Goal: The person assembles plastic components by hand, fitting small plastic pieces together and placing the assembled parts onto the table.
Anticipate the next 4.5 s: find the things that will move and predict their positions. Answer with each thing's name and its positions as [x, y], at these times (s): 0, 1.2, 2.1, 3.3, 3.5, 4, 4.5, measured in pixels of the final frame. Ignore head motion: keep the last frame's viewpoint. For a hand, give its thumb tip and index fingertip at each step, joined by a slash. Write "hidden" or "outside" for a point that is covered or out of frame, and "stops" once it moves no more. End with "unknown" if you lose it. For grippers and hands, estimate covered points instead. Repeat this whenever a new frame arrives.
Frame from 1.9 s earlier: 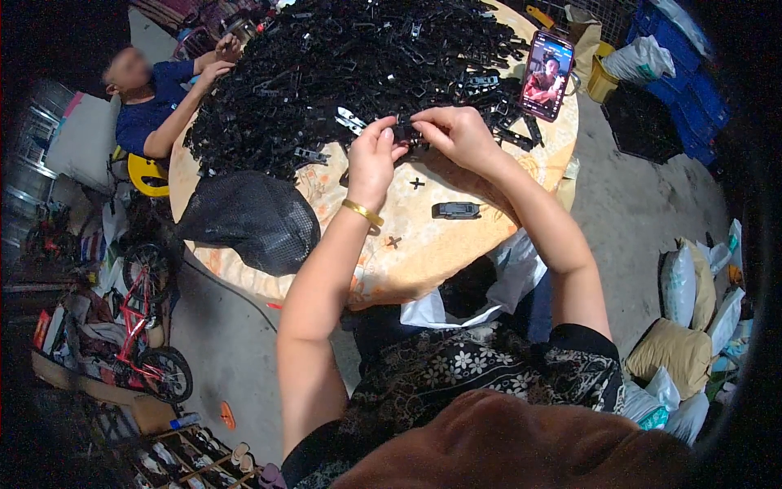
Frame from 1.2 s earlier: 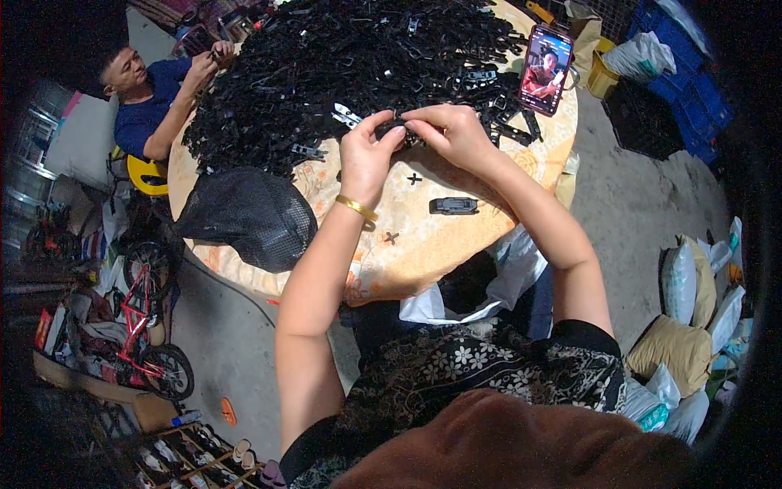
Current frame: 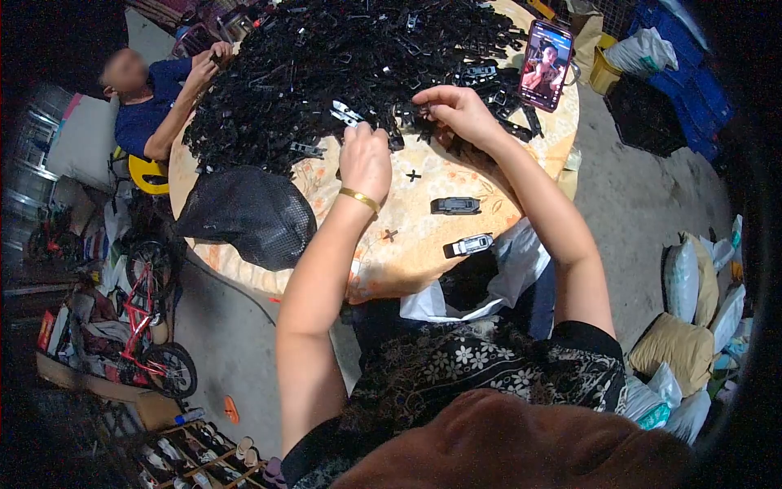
black plastic toy car body: hidden [394, 131] [414, 133] [391, 123] [391, 126] [401, 121] [426, 232]
left hand: [385, 153]/[380, 141] [395, 127]/[393, 112] [408, 130]/[409, 119] [388, 125]/[384, 111] [399, 126]/[391, 108] [401, 123]/[396, 103] [391, 153]/[375, 141]
right hand: [433, 108]/[414, 100] [410, 144]/[408, 132] [483, 49]/[486, 49] [407, 124]/[400, 114] [411, 125]/[404, 115] [416, 120]/[411, 121] [424, 118]/[421, 110]

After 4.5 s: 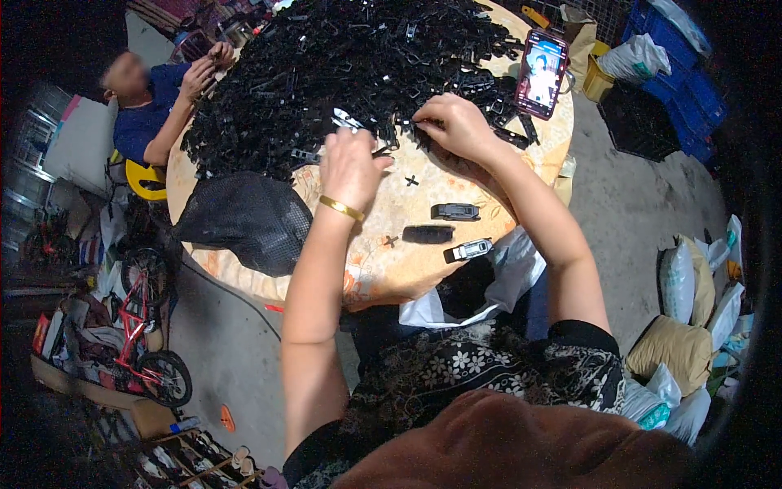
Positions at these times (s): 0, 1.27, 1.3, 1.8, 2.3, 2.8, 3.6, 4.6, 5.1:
black plastic toy car body: [382, 150] [399, 135] [398, 135] [398, 139] [413, 144] [426, 151] [430, 178] [407, 141] [394, 133]
left hand: [390, 160]/[374, 149] [386, 131]/[392, 125] [387, 131]/[393, 125] [387, 128]/[393, 118] [399, 139]/[403, 132] [417, 147]/[419, 137] [423, 170]/[427, 165] [401, 137]/[403, 132] [387, 130]/[387, 122]
right hand: [423, 126]/[420, 118] [411, 131]/[406, 123] [411, 134]/[405, 126] [406, 134]/[399, 128] [450, 45]/[453, 42] [467, 41]/[468, 42] [435, 2]/[465, 1] [418, 77]/[418, 54] [446, 74]/[437, 67]

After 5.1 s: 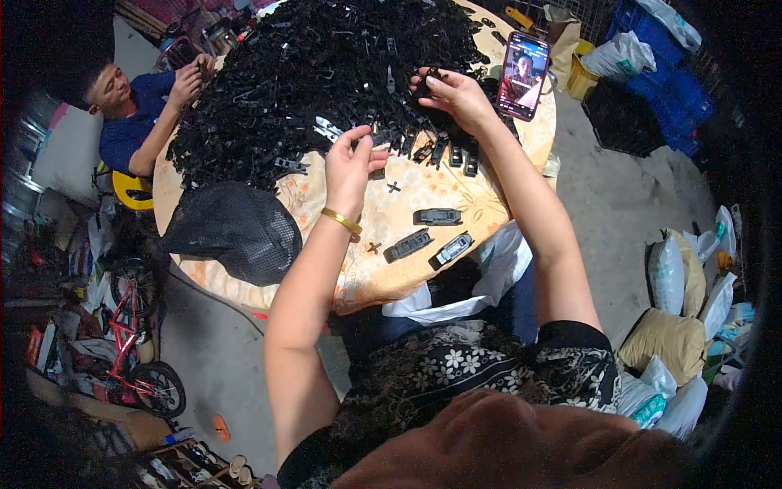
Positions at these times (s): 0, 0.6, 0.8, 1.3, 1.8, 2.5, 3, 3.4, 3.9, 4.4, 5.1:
black plastic toy car body: [376, 139] [373, 139] [380, 140] [388, 136] [387, 141] [388, 139] [424, 206] [409, 220] stops
glossy black plastic toy car body: [330, 126] [330, 126] [330, 126] [330, 126] [330, 126] [330, 126] [330, 126] [330, 125] [330, 130] [381, 141] [399, 144]
left hand: [369, 137]/[369, 128] [366, 136]/[365, 127] [374, 140]/[376, 130] [372, 139]/[375, 125] [376, 141]/[370, 125] [385, 142]/[372, 119] [421, 197]/[423, 196] [335, 137]/[334, 136] [337, 151]/[308, 139] [382, 148]/[376, 131] [383, 141]/[382, 127]
right hand: [427, 79]/[419, 72] [442, 122]/[446, 114] [433, 128]/[430, 110] [409, 123]/[415, 132] [401, 130]/[406, 136] [398, 142]/[393, 127] [428, 151]/[424, 141] [418, 129]/[416, 112] [413, 129]/[410, 112] [405, 141]/[400, 125] [409, 113]/[401, 107]

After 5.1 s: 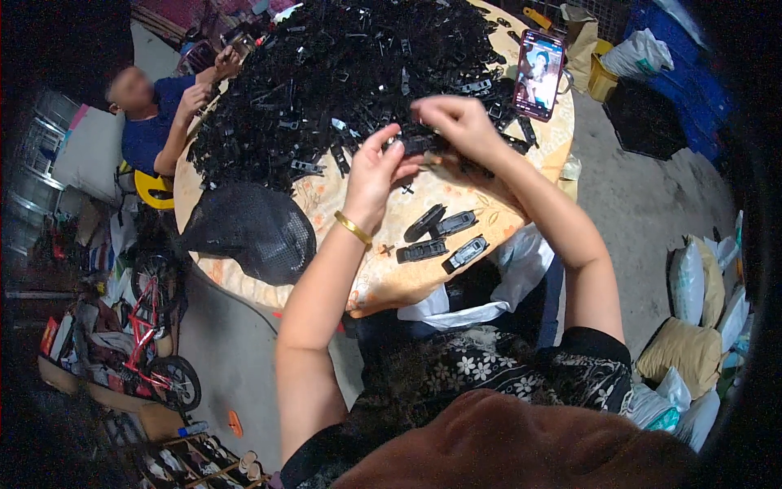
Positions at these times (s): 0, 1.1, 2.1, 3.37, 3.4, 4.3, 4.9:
glossy black plastic toy car body: [415, 145] [395, 141] [446, 188] [468, 200] stops
black plastic toy car body: hidden hidden hidden [382, 138] [382, 138] [406, 147] [391, 133]
left hand: [399, 142]/[399, 128] [383, 140]/[389, 128] [442, 187]/[440, 174] [382, 139]/[381, 126] [383, 140]/[383, 126] [391, 138]/[394, 132] [370, 132]/[376, 121]
right hand: [425, 114]/[417, 108] [409, 138]/[406, 129] [411, 116]/[404, 129] [410, 139]/[400, 130] [410, 141]/[399, 131] [428, 64]/[433, 62] [416, 135]/[402, 114]

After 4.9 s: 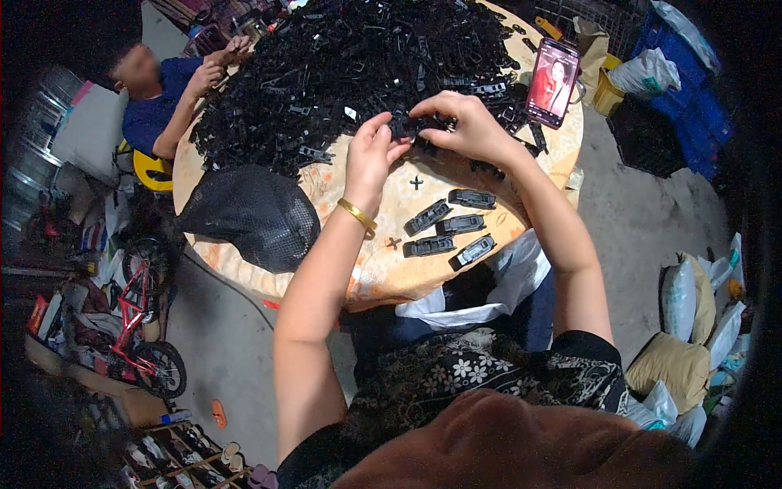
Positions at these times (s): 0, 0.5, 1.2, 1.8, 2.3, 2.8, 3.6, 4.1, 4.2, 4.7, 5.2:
black plastic toy car body: [404, 127] [401, 137] [439, 190] [428, 203] stops
black plastic toy car body: hidden hidden hidden [403, 136] [396, 137] [406, 136] [421, 142] [406, 133] [407, 130] [413, 149] [403, 140]
left hand: [382, 125]/[388, 116] [400, 136]/[395, 121] [439, 178]/[440, 176] [410, 135]/[419, 131] [393, 145]/[395, 122] [402, 139]/[392, 122] [401, 134]/[408, 128] [384, 128]/[396, 121] [384, 128]/[397, 120] [396, 139]/[402, 130] [386, 132]/[395, 128]
right hand: [428, 131]/[416, 110] [425, 143]/[414, 127] [461, 102]/[466, 99] [417, 144]/[407, 125] [413, 138]/[412, 136] [416, 133]/[422, 134] [479, 70]/[494, 67] [427, 111]/[413, 84] [423, 122]/[412, 98] [408, 157]/[417, 144] [417, 145]/[416, 135]

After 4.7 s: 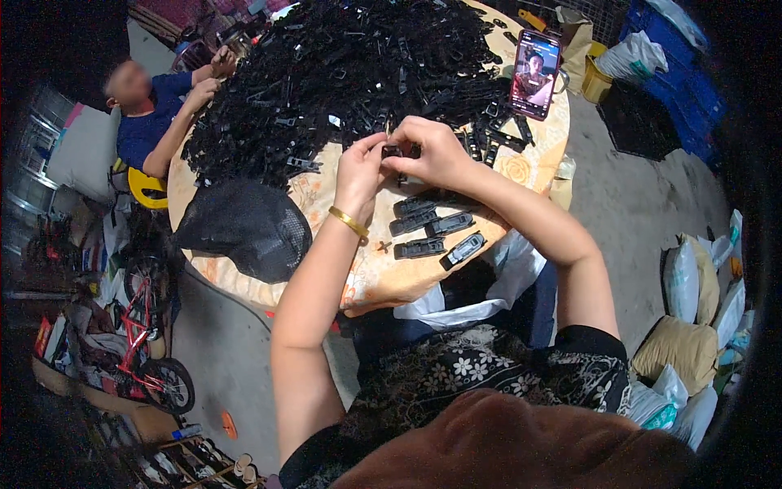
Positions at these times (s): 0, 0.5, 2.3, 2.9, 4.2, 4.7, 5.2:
black plastic toy car body: [397, 152] [386, 143] [403, 141] [435, 195] stops
black plastic toy car body: hidden hidden hidden [416, 103] [398, 132] [388, 132] [390, 144]
left hand: [380, 143]/[386, 133] [370, 136]/[380, 131] [398, 145]/[394, 120] [415, 159]/[414, 146] [398, 144]/[398, 135] [370, 134]/[377, 128] [379, 136]/[391, 128]
right hand: [393, 159]/[401, 146] [401, 147]/[399, 137] [416, 115]/[405, 113] [424, 110]/[422, 92] [402, 134]/[396, 110] [410, 130]/[403, 122] [407, 153]/[395, 143]

